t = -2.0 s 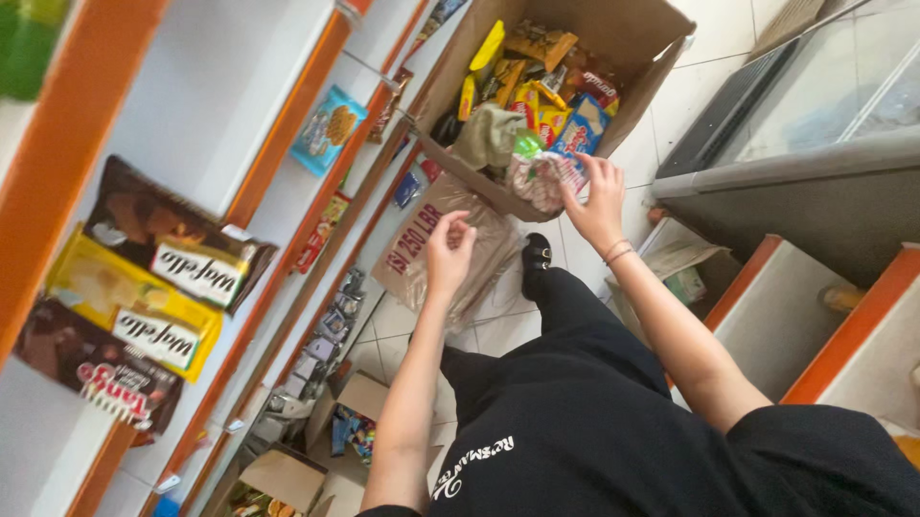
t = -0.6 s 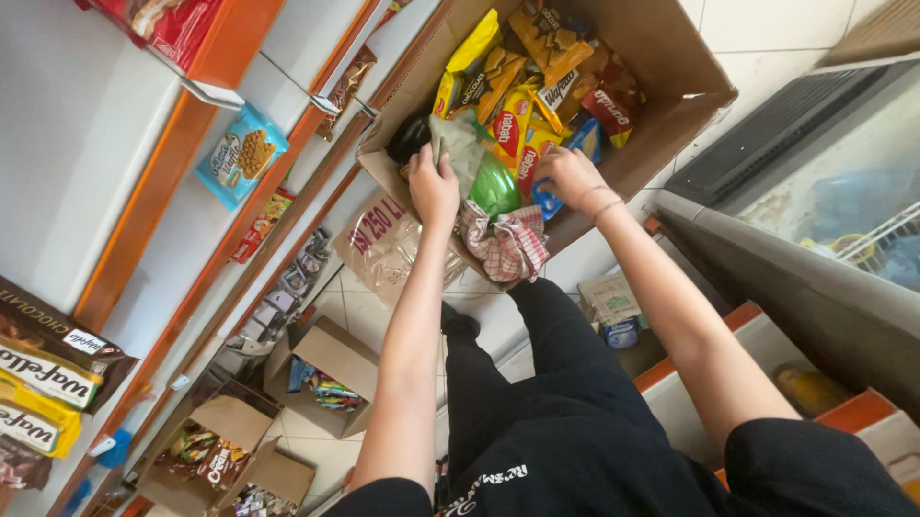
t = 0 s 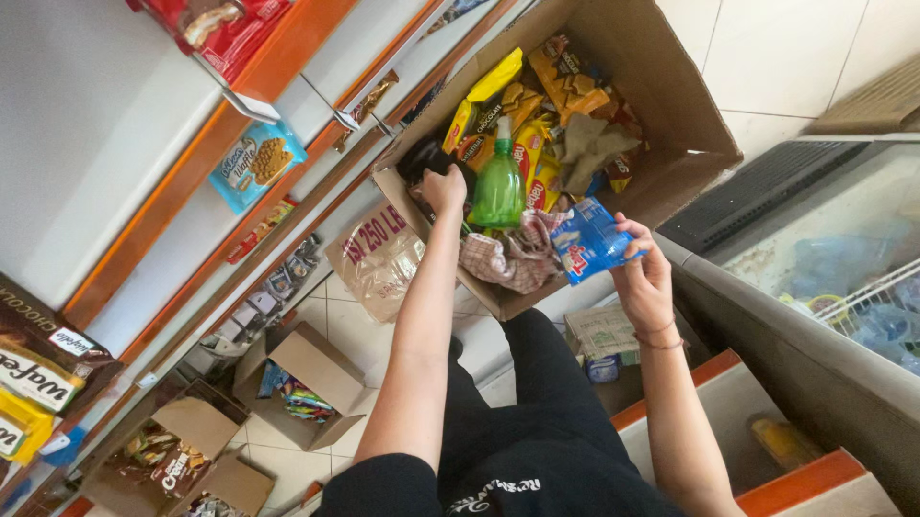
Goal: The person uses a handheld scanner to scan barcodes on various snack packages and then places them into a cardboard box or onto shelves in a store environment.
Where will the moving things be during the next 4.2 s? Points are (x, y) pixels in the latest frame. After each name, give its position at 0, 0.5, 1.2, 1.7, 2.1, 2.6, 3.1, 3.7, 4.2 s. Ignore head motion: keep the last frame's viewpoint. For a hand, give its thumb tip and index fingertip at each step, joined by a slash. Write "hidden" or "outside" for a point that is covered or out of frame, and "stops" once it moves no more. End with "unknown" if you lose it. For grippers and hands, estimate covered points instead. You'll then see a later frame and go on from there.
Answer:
blue Tango wafer pack: (591, 240) (580, 250) (483, 350) (382, 413) (386, 405) (406, 397) (360, 484) (305, 475) outside
black handheld barcode scanner: (428, 162) (421, 160) (406, 296) (328, 437) (283, 452) (321, 472) (314, 474) (286, 458) outside
left hand: (453, 158)/(422, 164) (454, 168)/(412, 167) (420, 337)/(421, 296) (350, 471)/(343, 436) (307, 478)/(304, 460) (353, 489)/(345, 469) (350, 490)/(334, 435) (328, 469)/(306, 433) outside/(186, 516)
right hand: (627, 250)/(628, 261) (665, 261)/(658, 269) (576, 331)/(569, 341) (442, 417)/(444, 354) (443, 414)/(459, 359) (466, 396)/(473, 336) (444, 452)/(430, 457) (405, 419)/(378, 376) (184, 506)/(163, 464)

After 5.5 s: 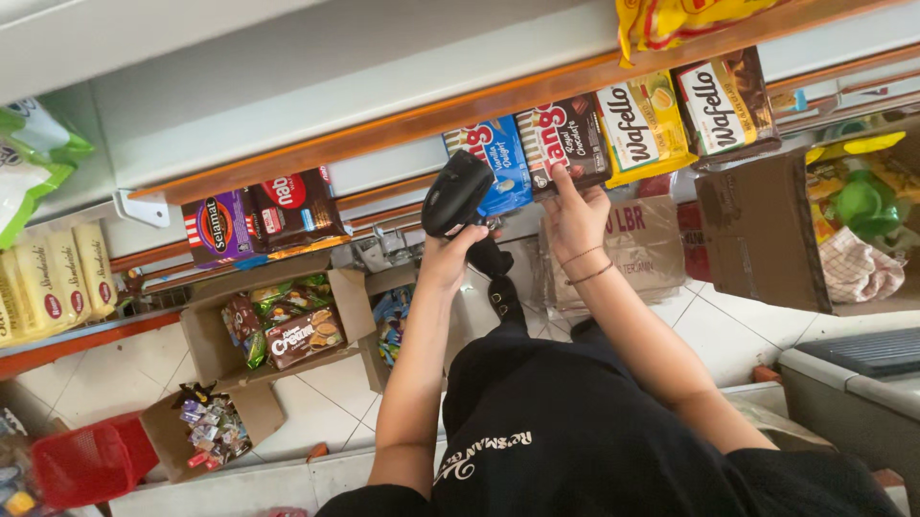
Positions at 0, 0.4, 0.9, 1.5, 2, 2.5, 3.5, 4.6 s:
red and white checkered cloth: (860, 269) (860, 269) (860, 269) (860, 269) (870, 315) outside outside outside
black handheld barcode scanner: (461, 204) (456, 213) (480, 266) (660, 307) (836, 266) (781, 244) (808, 270) (842, 265)
yellow Nabati wafer pack: hidden hidden hidden (798, 265) (798, 265) (798, 265) (806, 289) (829, 267)
left hand: (485, 229)/(474, 192) (480, 237)/(469, 197) (500, 291)/(497, 251) (669, 345)/(661, 332) (844, 290)/(844, 285) (793, 260)/(785, 256) (807, 296)/(812, 285) (843, 298)/(849, 273)
right hand: (560, 167)/(567, 167) (579, 172)/(576, 169) (624, 177)/(617, 175) (719, 309)/(712, 302) (818, 318)/(853, 298) (847, 306)/(859, 294) (804, 284)/(799, 292) (844, 280)/(827, 255)

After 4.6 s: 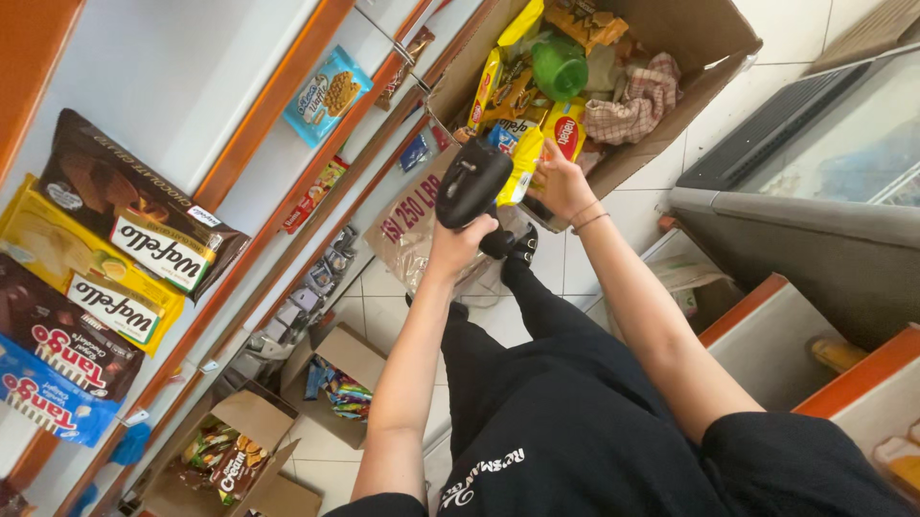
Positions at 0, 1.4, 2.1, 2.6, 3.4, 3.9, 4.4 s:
black handheld barcode scanner: (474, 190) (253, 387) (153, 460) (135, 495) outside (104, 484) (87, 487)
yellow Nabati wafer pack: (520, 165) (315, 303) (176, 442) (126, 429) (21, 468) (3, 441) (12, 425)
left hand: (494, 220)/(489, 191) (284, 399)/(280, 390) (194, 479)/(168, 412) (188, 508)/(148, 454) (169, 512)/(121, 493) (139, 469)/(102, 457) (109, 473)/(75, 466)
right hand: (545, 166)/(540, 137) (388, 309)/(384, 277) (306, 421)/(296, 411) (245, 441)/(230, 403) (139, 475)/(123, 448) (88, 434)/(80, 408) (85, 407)/(77, 380)

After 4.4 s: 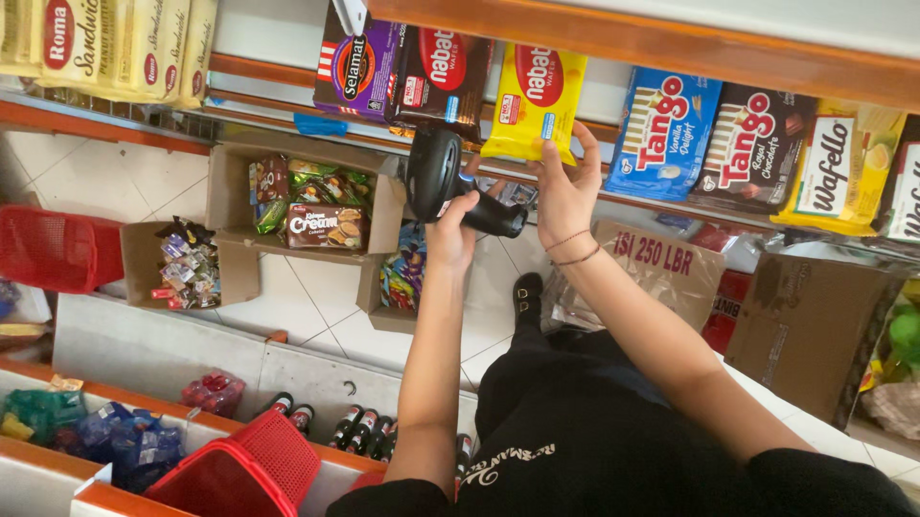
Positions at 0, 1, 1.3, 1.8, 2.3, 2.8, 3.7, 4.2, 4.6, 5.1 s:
large open cardboard box of snacks: (848, 352) (848, 352) (848, 352) (848, 352) (848, 352) outside (878, 316) (811, 357) (823, 380) (838, 391)
black handheld barcode scanner: (446, 182) (534, 307) (607, 343) (746, 366) (785, 357) (774, 295) (773, 343) stops
yellow Nabati wafer pack: (536, 98) (488, 109) (488, 109) (488, 109) hidden hidden hidden hidden hidden hidden
left hand: (476, 198)/(449, 154) (583, 352)/(585, 342) (659, 406)/(661, 393) (844, 447)/(840, 420) (895, 434)/(891, 395) (854, 346)/(856, 307) (837, 399)/(810, 370) (846, 435)/(793, 437) (873, 468)/(823, 463) (886, 480)/(836, 476)
right hand: (548, 146)/(568, 123) (635, 334)/(641, 323) (744, 421)/(750, 413) (917, 492)/outside outside outside outside outside outside outside

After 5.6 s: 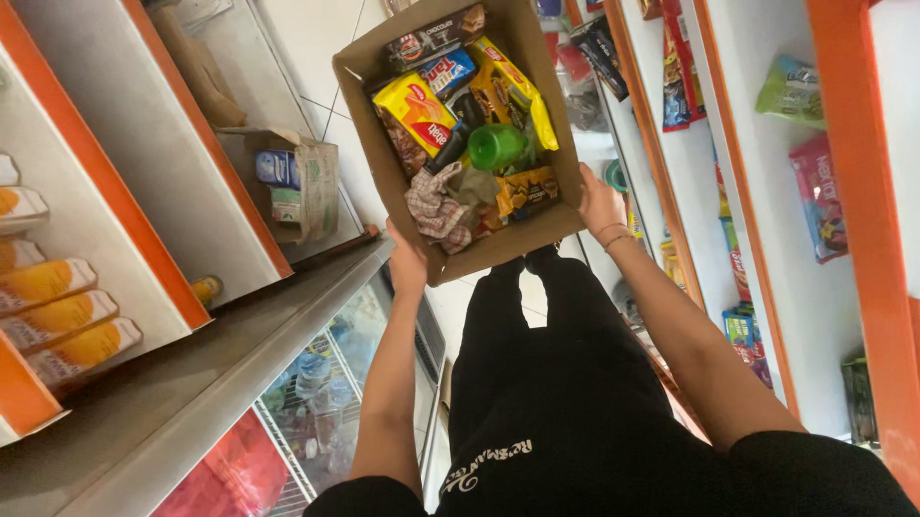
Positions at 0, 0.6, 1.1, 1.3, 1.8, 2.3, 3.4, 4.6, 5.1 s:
large open cardboard box of snacks: (463, 136) (439, 120) (444, 98) (441, 94) (415, 54) outside outside outside outside
left hand: (415, 247)/(384, 219) (423, 256)/(392, 238) (424, 240)/(394, 218) (421, 230)/(391, 210) (393, 197)/(360, 176) (319, 115)/(288, 81) outside outside outside
right hand: (584, 190)/(581, 163) (567, 167)/(565, 141) (575, 147)/(574, 123) (571, 135)/(570, 110) (549, 100)/(547, 73) (502, 61)/(509, 33) outside outside outside

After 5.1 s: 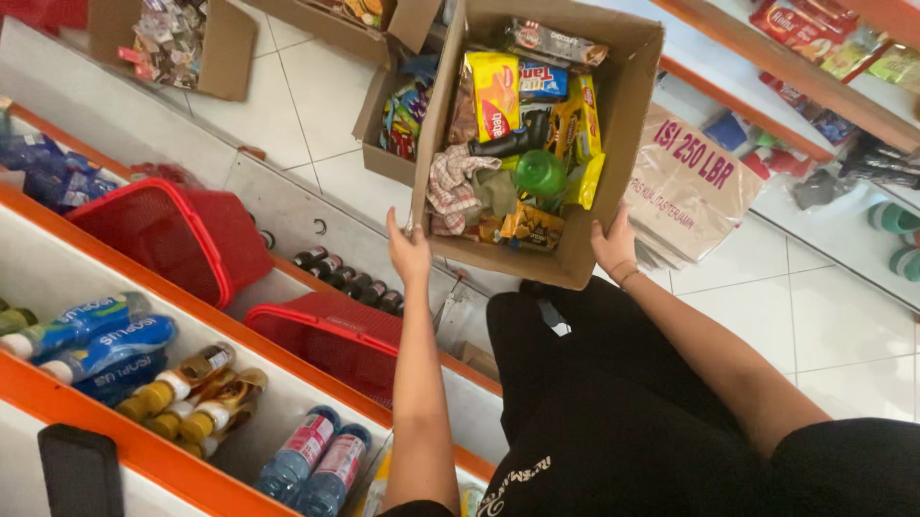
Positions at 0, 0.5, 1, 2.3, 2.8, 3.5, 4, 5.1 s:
large open cardboard box of snacks: (532, 141) (521, 119) (535, 103) stops
olive green cloth: (496, 194) (496, 194) (496, 194) (511, 223) (503, 237) (506, 212) (508, 191) (588, 56)
yellow Nabati wafer pack: (493, 95) (493, 95) (493, 95) (493, 95) (514, 91) (543, 171) (607, 148) (663, 163)
left hand: (418, 225)/(389, 205) (412, 217)/(403, 202) (405, 184)/(393, 162) (517, 164)/(515, 167) (519, 94)/(495, 65) (544, 119)/(541, 101) (556, 148)/(574, 130) (736, 98)/(744, 34)
right hand: (596, 218)/(619, 190) (592, 204)/(611, 179) (589, 196)/(609, 175) (530, 172)/(519, 163) (535, 194)/(533, 173) (582, 163)/(554, 145) (651, 148)/(615, 132) (742, 126)/(677, 104)

